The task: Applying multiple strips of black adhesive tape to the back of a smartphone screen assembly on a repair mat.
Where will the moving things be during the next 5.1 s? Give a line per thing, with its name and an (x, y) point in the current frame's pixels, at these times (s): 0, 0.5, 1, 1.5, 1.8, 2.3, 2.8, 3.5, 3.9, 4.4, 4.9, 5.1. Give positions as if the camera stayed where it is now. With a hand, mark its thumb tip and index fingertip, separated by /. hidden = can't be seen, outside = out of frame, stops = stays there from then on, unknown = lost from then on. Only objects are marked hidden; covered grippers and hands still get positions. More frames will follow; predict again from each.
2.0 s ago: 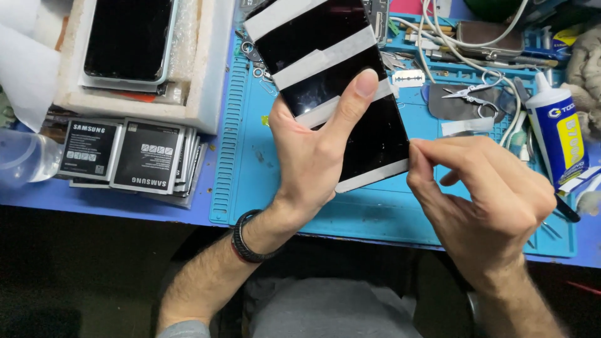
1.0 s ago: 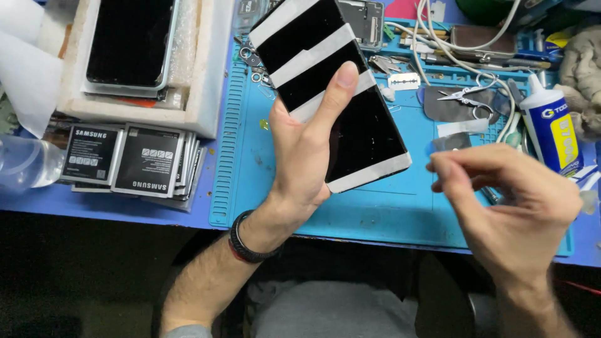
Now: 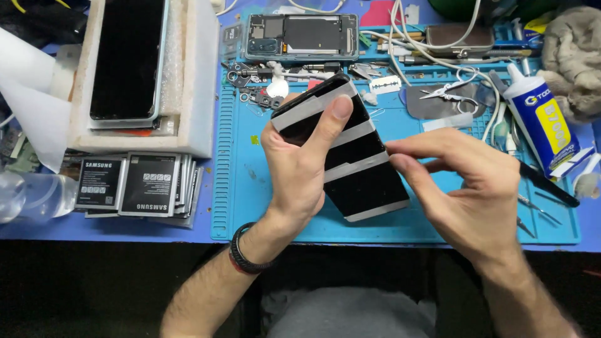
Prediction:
black smartphone with tape strips: (346, 148) (350, 150) (346, 152) (342, 151) (341, 150) (341, 150) (345, 152) (345, 150) (348, 152) (346, 152) (360, 170) (355, 165)
left hand: (343, 105)/(334, 108) (363, 110)/(349, 114) (363, 117)/(344, 125) (359, 115)/(349, 120) (358, 113)/(349, 116) (362, 114)/(352, 115) (364, 116)/(349, 120) (368, 115)/(357, 114) (366, 114)/(356, 119) (360, 112)/(352, 117) (370, 116)/(368, 117) (356, 107)/(359, 108)
right hand: (395, 152)/(389, 148) (397, 148)/(400, 151) (394, 142)/(399, 146) (388, 140)/(395, 145) (388, 135)/(393, 142) (390, 138)/(397, 142) (396, 149)/(402, 155) (395, 143)/(402, 150) (391, 127)/(396, 134) (398, 168)/(406, 170) (379, 151)/(396, 180) (441, 107)/(423, 107)

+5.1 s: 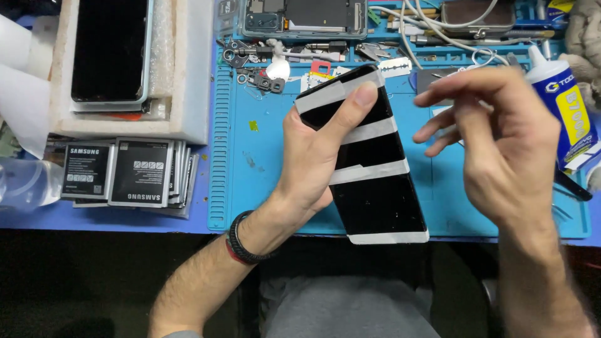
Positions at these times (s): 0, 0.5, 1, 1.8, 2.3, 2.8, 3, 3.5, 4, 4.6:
black smartphone with tape strips: (364, 156) (356, 146) (353, 149) (355, 154) (358, 155) stops
left hand: (368, 91)/(370, 91) (357, 90)/(350, 73) (362, 92)/(363, 73) (371, 105)/(369, 87) (379, 113)/(374, 89) (382, 116)/(377, 91) stops
right hand: (462, 91)/(442, 91) (389, 142)/(399, 128) (403, 108)/(400, 117) (403, 115)/(411, 123) (409, 99)/(417, 106) (412, 100)/(421, 105) (416, 112)/(425, 120) (415, 116)/(420, 123) (415, 93)/(422, 101) (410, 90)/(420, 98)

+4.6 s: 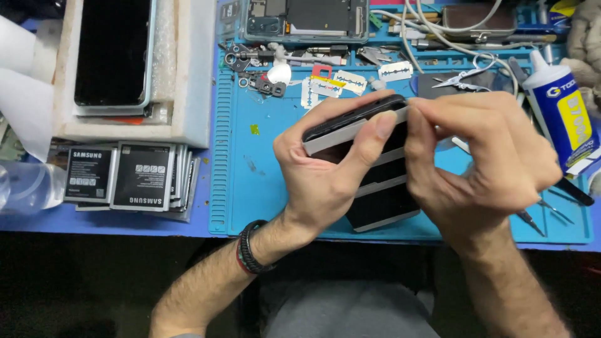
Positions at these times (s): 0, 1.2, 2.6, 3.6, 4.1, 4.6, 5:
black smartphone with tape strips: (366, 163) (378, 167) (439, 192) (447, 193) (445, 191) (442, 185) (440, 184)
left hand: (388, 121)/(383, 99) (387, 118)/(390, 100) (472, 185)/(469, 161) (502, 191)/(480, 166) (493, 188)/(476, 159) (491, 171)/(470, 152) (489, 166)/(463, 146)
right hand: (415, 97)/(425, 105) (384, 135)/(415, 140) (505, 160)/(516, 142) (529, 158)/(534, 162) (583, 156)/(534, 126) (558, 170)/(511, 126) (550, 161)/(498, 125)

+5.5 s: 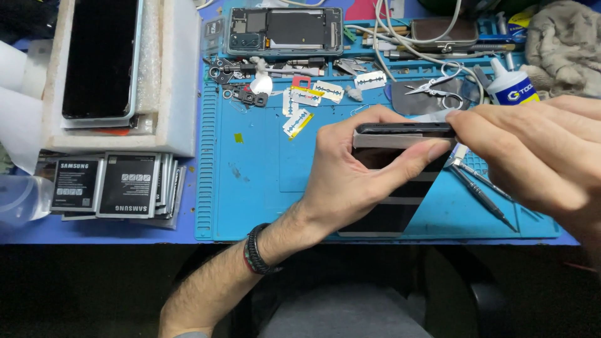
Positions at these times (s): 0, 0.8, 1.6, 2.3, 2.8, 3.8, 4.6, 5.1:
left hand: (437, 150)/(419, 137) (439, 147)/(419, 141) (440, 153)/(421, 141) (442, 152)/(420, 144) (436, 142)/(416, 136) (435, 146)/(420, 132) (428, 136)/(416, 130) (426, 140)/(417, 136)
right hand: (489, 141)/(453, 118) (483, 139)/(456, 117) (494, 140)/(453, 121) (487, 112)/(452, 119) (452, 131)/(481, 122) (487, 92)/(490, 86) (472, 114)/(470, 120) (505, 103)/(498, 138)

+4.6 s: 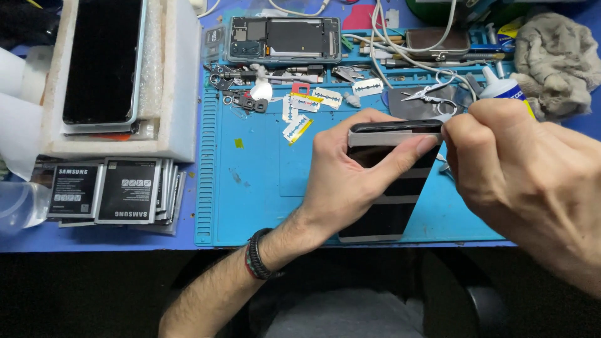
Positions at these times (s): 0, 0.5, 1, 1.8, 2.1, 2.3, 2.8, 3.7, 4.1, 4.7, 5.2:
black smartphone with tape strips: (387, 175) (389, 178) (397, 185) (403, 190) (397, 187) (399, 188) (400, 183) (401, 178) stops
left hand: (427, 143)/(415, 137) (425, 147)/(416, 143) (436, 168)/(418, 161) (437, 175)/(415, 172) (434, 173)/(421, 161) (436, 174)/(415, 168) (435, 168)/(412, 164) (438, 164)/(415, 160) (434, 164)/(420, 156) (433, 165)/(422, 155) (434, 168)/(416, 159)
right hand: (468, 122)/(466, 127) (498, 111)/(493, 145) (461, 133)/(466, 139) (447, 109)/(477, 143) (471, 152)/(463, 144) (468, 123)/(469, 148) (467, 134)/(461, 142) (468, 147)/(459, 140) (461, 141)/(457, 134) (455, 154)/(458, 138) (465, 145)/(461, 136)

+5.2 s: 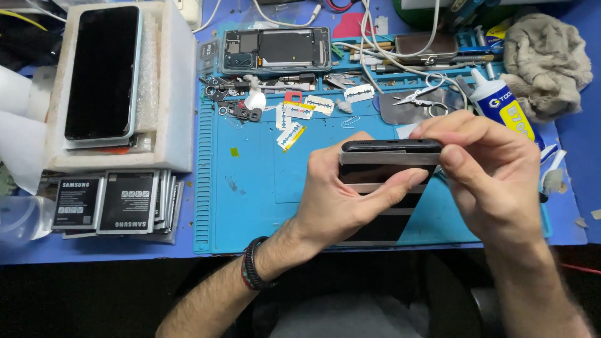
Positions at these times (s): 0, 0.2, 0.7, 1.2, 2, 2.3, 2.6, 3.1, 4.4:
black smartphone with tape strips: (382, 187) (382, 188) (380, 190) (378, 192) (378, 195) (378, 191) (376, 191) (354, 190) (351, 188)
left hand: (416, 176)/(399, 167) (416, 178)/(394, 173) (417, 181)/(397, 171) (414, 186)/(396, 173) (412, 190)/(400, 163) (409, 191)/(392, 171) (404, 191)/(388, 178) (401, 170)/(403, 144) (386, 170)/(385, 151)
right hand: (446, 153)/(442, 144) (424, 137)/(449, 144) (419, 145)/(442, 148) (409, 150)/(437, 149) (365, 154)/(437, 149) (404, 151)/(431, 149) (400, 140)/(406, 132) (422, 161)/(406, 140) (430, 154)/(408, 135)

